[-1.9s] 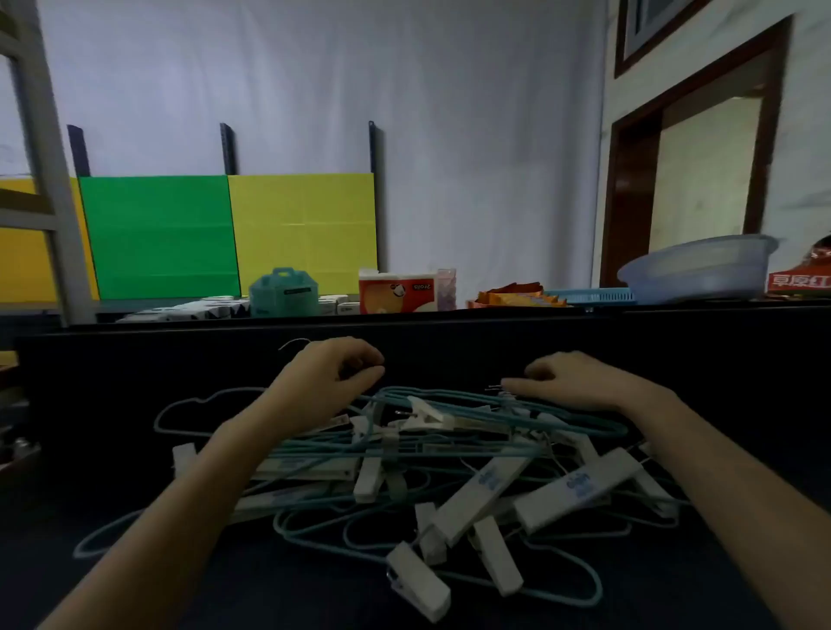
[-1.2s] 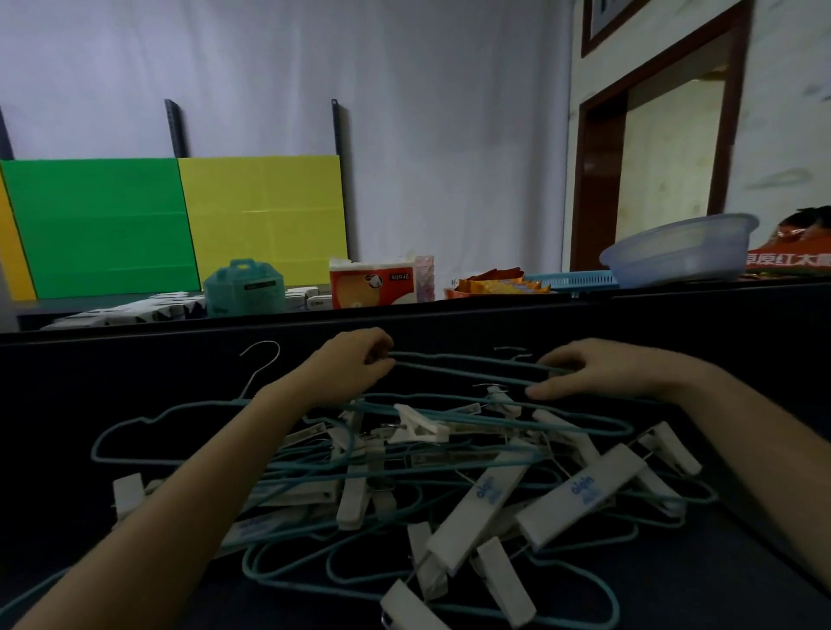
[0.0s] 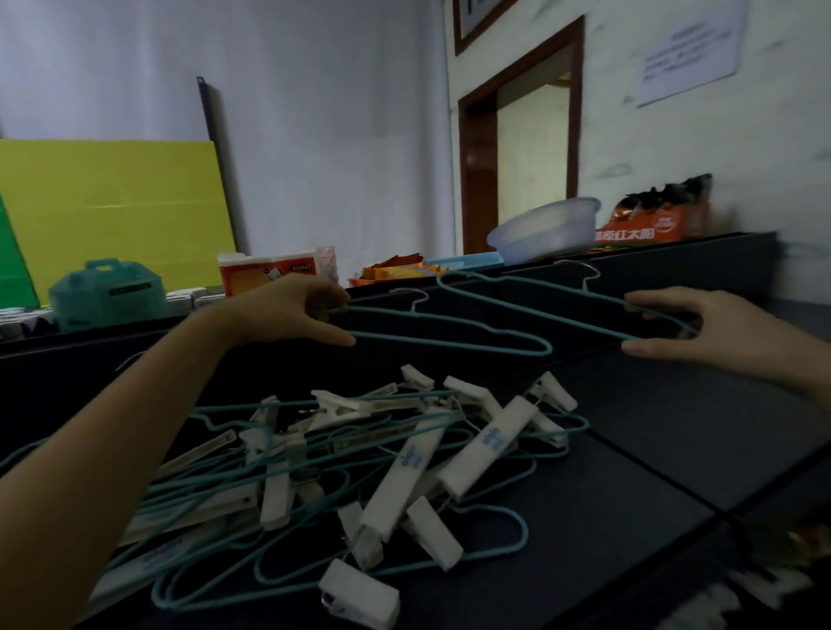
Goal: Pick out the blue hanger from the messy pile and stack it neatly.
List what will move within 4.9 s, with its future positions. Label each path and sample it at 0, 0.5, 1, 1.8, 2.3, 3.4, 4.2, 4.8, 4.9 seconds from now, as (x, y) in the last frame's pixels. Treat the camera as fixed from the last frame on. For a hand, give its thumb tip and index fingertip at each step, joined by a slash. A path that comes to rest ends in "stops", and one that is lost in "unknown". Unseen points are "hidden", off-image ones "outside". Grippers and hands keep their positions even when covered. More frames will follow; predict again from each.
blue hanger: (569, 303) outside outside (694, 344) (647, 365) (656, 384) stops
blue hanger: (435, 327) (663, 334) (752, 378) (662, 386) (654, 389) stops
left hand: (353, 344)/(356, 301) (591, 347)/(563, 293) (712, 400)/(652, 351) (639, 403)/(594, 372) (634, 396)/(616, 393) (479, 501)/(446, 495) (73, 619)/(54, 607) (33, 508)/(10, 453) (24, 514)/(7, 448)
right hand: (629, 352)/(610, 294) outside outside (753, 360)/(710, 326) (695, 376)/(660, 345) (592, 377)/(558, 373) (340, 361)/(323, 359) (283, 375)/(278, 377) (291, 375)/(285, 376)

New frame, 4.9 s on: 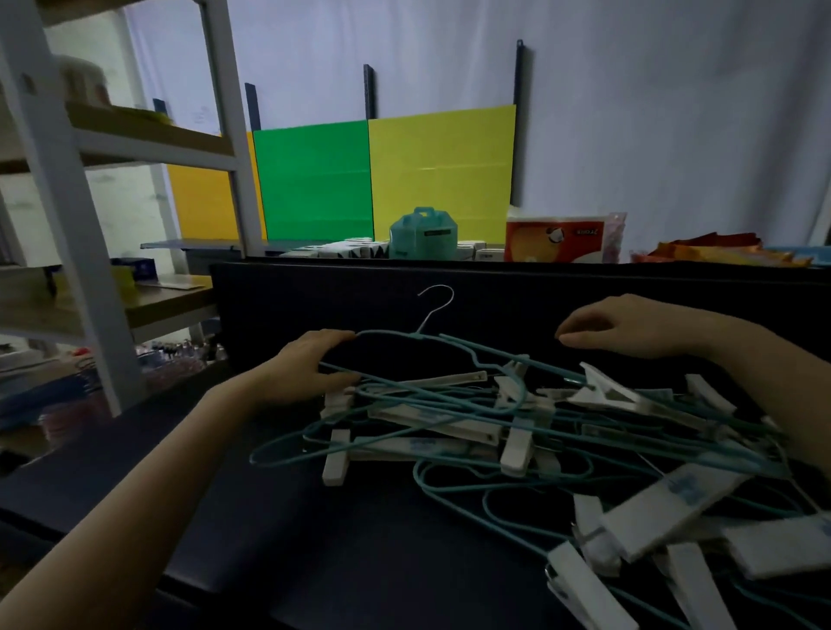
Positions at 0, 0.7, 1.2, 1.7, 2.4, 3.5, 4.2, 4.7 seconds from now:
blue hanger: (418, 361) (420, 364) (377, 359) (361, 309) outside outside outside outside
blue hanger: (578, 384) (578, 384) (575, 391) (596, 304) outside hidden outside outside
left hand: (358, 373)/(357, 327) (355, 370)/(383, 320) (324, 364)/(344, 332) (307, 323)/(318, 293) (696, 406)/(672, 322) outside outside outside
right hand: (556, 340)/(548, 340) (625, 381)/(617, 386) (644, 408)/(632, 395) (677, 349)/(676, 303) unknown

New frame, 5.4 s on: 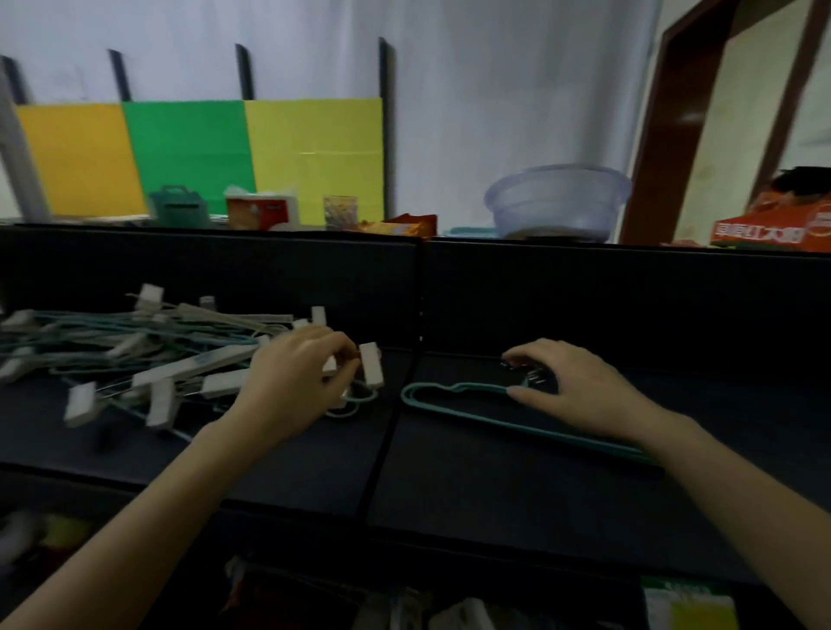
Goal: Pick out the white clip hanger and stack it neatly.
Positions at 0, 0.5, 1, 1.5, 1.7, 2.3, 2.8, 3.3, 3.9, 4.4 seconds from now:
white clip hanger: (240, 381) (240, 381) (268, 374) (266, 358) (286, 344) (310, 326) (340, 333) (581, 390) outside outside
white clip hanger: (195, 365) (195, 365) (195, 365) (202, 361) (206, 365) (202, 365) (227, 401) (407, 417) (758, 465) outside
left hand: (356, 356)/(356, 355) (121, 372)/(127, 371) (112, 379)/(119, 366) (163, 376)/(178, 358) (177, 384)/(188, 361) (162, 381)/(187, 362) (177, 409)/(214, 383) (358, 421)/(385, 391) (699, 467)/(710, 426) outside
right hand: (503, 385)/(497, 347) (321, 354)/(322, 332) (298, 374)/(298, 346) (302, 361)/(312, 341) (329, 352)/(342, 333) (359, 343)/(384, 325) (397, 355)/(414, 334) (648, 422)/(649, 390) outside outside

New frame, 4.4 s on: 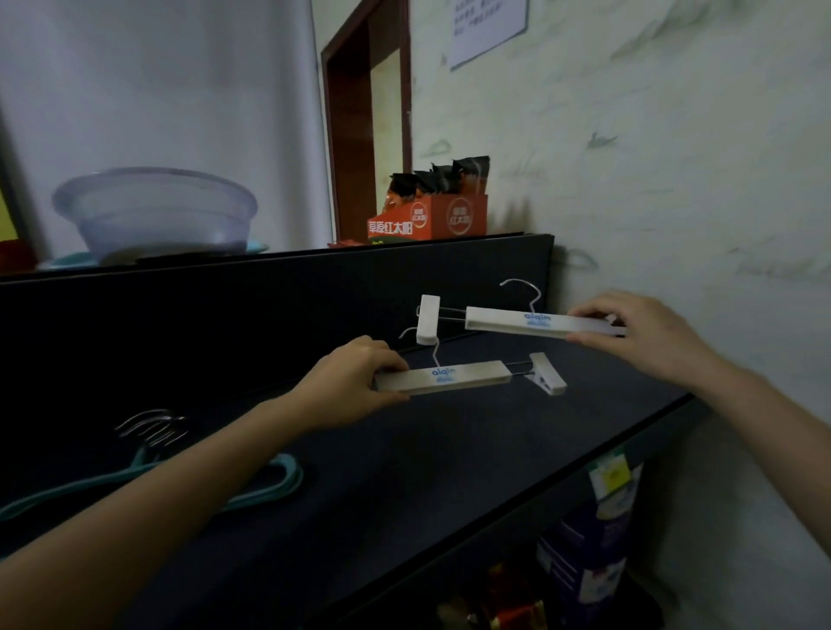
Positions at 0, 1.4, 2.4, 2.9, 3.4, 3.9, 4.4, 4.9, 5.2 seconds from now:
white clip hanger: (540, 323) (526, 315) (514, 326) stops
white clip hanger: (443, 378) (517, 341) stops
left hand: (410, 391)/(415, 362) (456, 343)/(439, 329) (262, 396)/(244, 391) unknown
right hand: (570, 337)/(564, 320) (543, 316)/(538, 306) (383, 342)/(361, 325) outside outside outside outside outside outside

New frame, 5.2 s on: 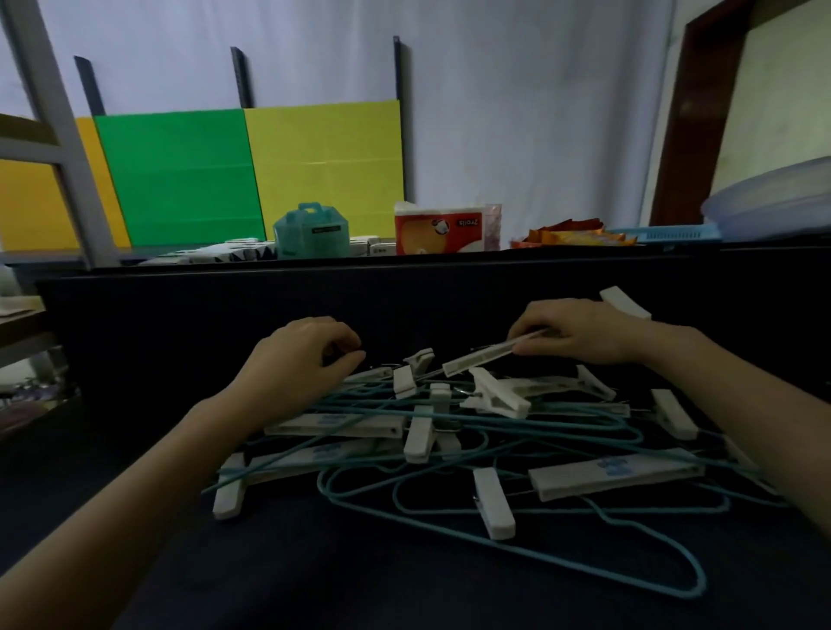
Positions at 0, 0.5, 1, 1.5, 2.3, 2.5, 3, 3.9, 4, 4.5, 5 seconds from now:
white clip hanger: (500, 351) (548, 294) (676, 303) (817, 337) outside outside outside outside outside outside outside
white clip hanger: (539, 387) (539, 387) (536, 386) (568, 353) outside outside outside outside outside outside outside
left hand: (365, 345)/(364, 338) (391, 350)/(389, 349) (540, 403)/(497, 391) (559, 368)/(545, 349) outside outside outside outside outside outside outside
right hand: (509, 344)/(503, 343) (566, 300)/(554, 289) (689, 310)/(687, 287) outside outside outside outside outside outside outside outside

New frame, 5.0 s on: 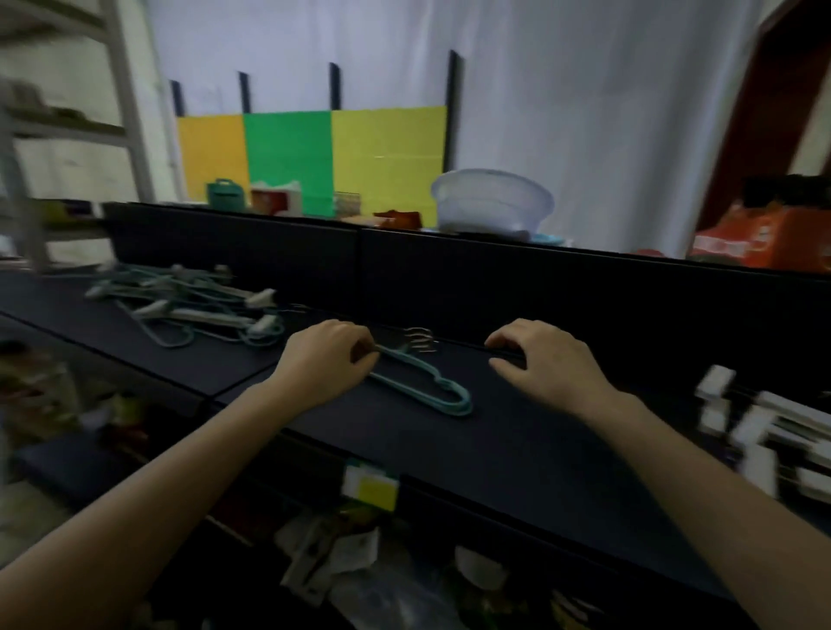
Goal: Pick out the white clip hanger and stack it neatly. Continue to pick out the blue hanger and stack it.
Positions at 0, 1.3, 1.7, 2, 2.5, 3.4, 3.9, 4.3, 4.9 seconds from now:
blue hanger: hidden (174, 272) (174, 272) (171, 271) (152, 236) (148, 236) (163, 232) (151, 221) (145, 228)
left hand: (382, 346)/(377, 344) (112, 287)/(115, 288) (116, 264)/(119, 265) (120, 252)/(126, 252) (119, 240)/(118, 234) (145, 274)/(184, 273) (145, 273)/(189, 267) stops
right hand: (485, 352)/(480, 334) (196, 269)/(209, 266) (181, 275)/(216, 272) (173, 271)/(213, 275) (166, 235)/(197, 263) (157, 231)/(197, 259) (174, 223)/(199, 255) (161, 208)/(193, 239) (163, 220)/(189, 239)

